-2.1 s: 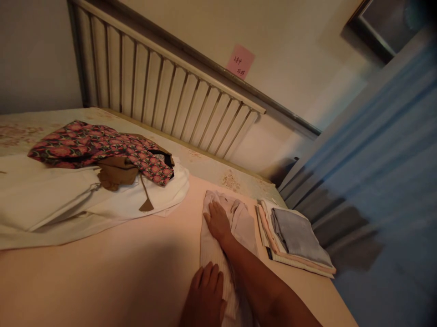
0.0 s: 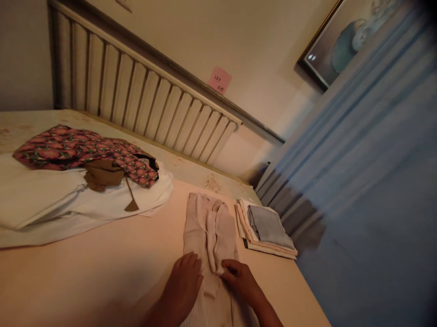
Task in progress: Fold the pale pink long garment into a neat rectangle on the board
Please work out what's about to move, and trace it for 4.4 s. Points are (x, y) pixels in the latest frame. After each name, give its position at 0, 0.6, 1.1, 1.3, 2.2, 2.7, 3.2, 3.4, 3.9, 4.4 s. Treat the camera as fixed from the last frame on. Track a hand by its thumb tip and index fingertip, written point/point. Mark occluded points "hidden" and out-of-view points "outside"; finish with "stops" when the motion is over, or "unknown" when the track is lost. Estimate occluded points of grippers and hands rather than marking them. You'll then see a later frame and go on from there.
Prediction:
left hand: (196, 275)/(203, 264) (195, 276)/(203, 265) (195, 278)/(204, 264) (195, 276)/(203, 264) (195, 275)/(203, 265) (195, 273)/(203, 262) (194, 271)/(204, 253) stops
right hand: (226, 270)/(221, 267) (230, 221)/(228, 214) (227, 219)/(228, 217) (233, 217)/(232, 219) (343, 293)/(334, 281) (355, 321)/(343, 319) outside outside outside (269, 320)/outside

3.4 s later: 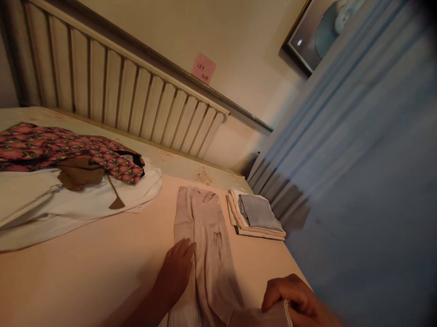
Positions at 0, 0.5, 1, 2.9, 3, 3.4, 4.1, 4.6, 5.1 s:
right hand: (271, 306)/(266, 317) (257, 301)/(256, 315) (248, 293)/(249, 305) (221, 194)/(218, 193) (219, 196)/(215, 195) (219, 201)/(215, 201) (207, 200)/(207, 200) (207, 200)/(206, 199) (210, 205)/(203, 197)

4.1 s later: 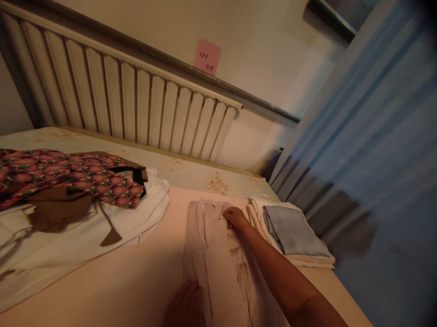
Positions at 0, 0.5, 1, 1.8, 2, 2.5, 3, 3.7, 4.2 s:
pale pink long garment: (221, 272) (222, 272) (223, 272) (223, 273) (224, 272) (225, 274) (223, 281) (219, 286) (219, 286)
left hand: (195, 307)/(201, 290) (197, 307)/(202, 290) (198, 308)/(202, 291) (199, 307)/(202, 290) (198, 308)/(204, 292) (200, 310)/(204, 291) (198, 308)/(205, 292) (199, 317)/(200, 292) outside
right hand: (224, 215)/(224, 216) (224, 216)/(223, 215) (228, 223)/(219, 213) (242, 213)/(237, 209) (241, 211)/(234, 208) (237, 211)/(233, 208) (234, 250)/(233, 235) outside/(253, 308) outside

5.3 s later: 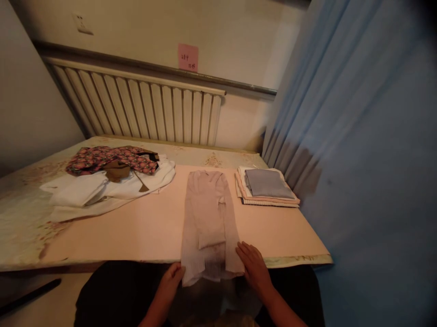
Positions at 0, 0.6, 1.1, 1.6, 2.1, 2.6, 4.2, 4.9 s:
left hand: (186, 265)/(187, 270) (171, 265)/(185, 247) (172, 260)/(188, 240) (173, 262)/(189, 242) (172, 263)/(189, 241) (174, 257)/(192, 236) (193, 224)/(195, 224) (188, 220)/(189, 220)
right hand: (249, 265)/(236, 247) (247, 261)/(234, 245) (245, 258)/(233, 242) (242, 260)/(233, 243) (240, 261)/(233, 243) (237, 258)/(232, 243) (225, 221)/(225, 223) (228, 230)/(226, 230)

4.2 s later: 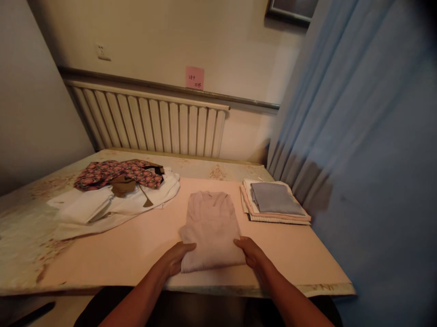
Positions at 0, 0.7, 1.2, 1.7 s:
left hand: (199, 245)/(200, 243) (194, 238)/(194, 239) (188, 230)/(187, 229) unknown
right hand: (233, 241)/(232, 243) (236, 252)/(234, 251) (236, 245)/(237, 247) (233, 232)/(232, 227)

